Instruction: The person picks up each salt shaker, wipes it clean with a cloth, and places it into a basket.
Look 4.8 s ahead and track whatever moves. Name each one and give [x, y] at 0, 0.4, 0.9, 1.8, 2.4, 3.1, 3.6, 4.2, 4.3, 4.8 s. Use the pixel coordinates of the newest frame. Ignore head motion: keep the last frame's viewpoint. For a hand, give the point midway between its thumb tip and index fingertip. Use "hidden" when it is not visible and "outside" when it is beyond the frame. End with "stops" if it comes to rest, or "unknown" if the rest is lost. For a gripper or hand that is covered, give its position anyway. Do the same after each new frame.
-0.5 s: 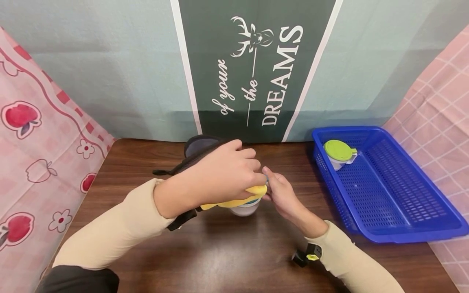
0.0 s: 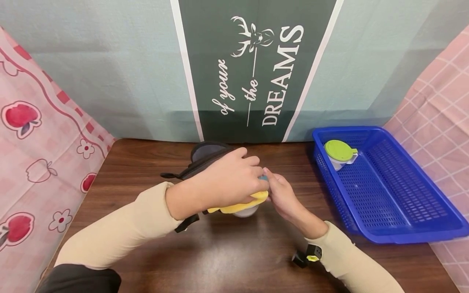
yellow and gray cloth: [224, 187] [223, 185] [226, 180] [217, 165] [207, 162] [178, 181] [152, 202] [136, 208] stops
salt shaker with teal lid: [244, 203] [244, 202] [245, 197] [244, 195] [248, 193] [251, 192] [253, 193] [261, 193] [261, 193] [266, 187]
left hand: [264, 194] [264, 189] [261, 179] [248, 163] [232, 157] [200, 171] [174, 188] [151, 192] stops
right hand: [271, 180] [269, 179] [267, 179] [271, 180] [276, 178] [279, 179] [283, 179] [289, 179] [290, 179] [298, 174]

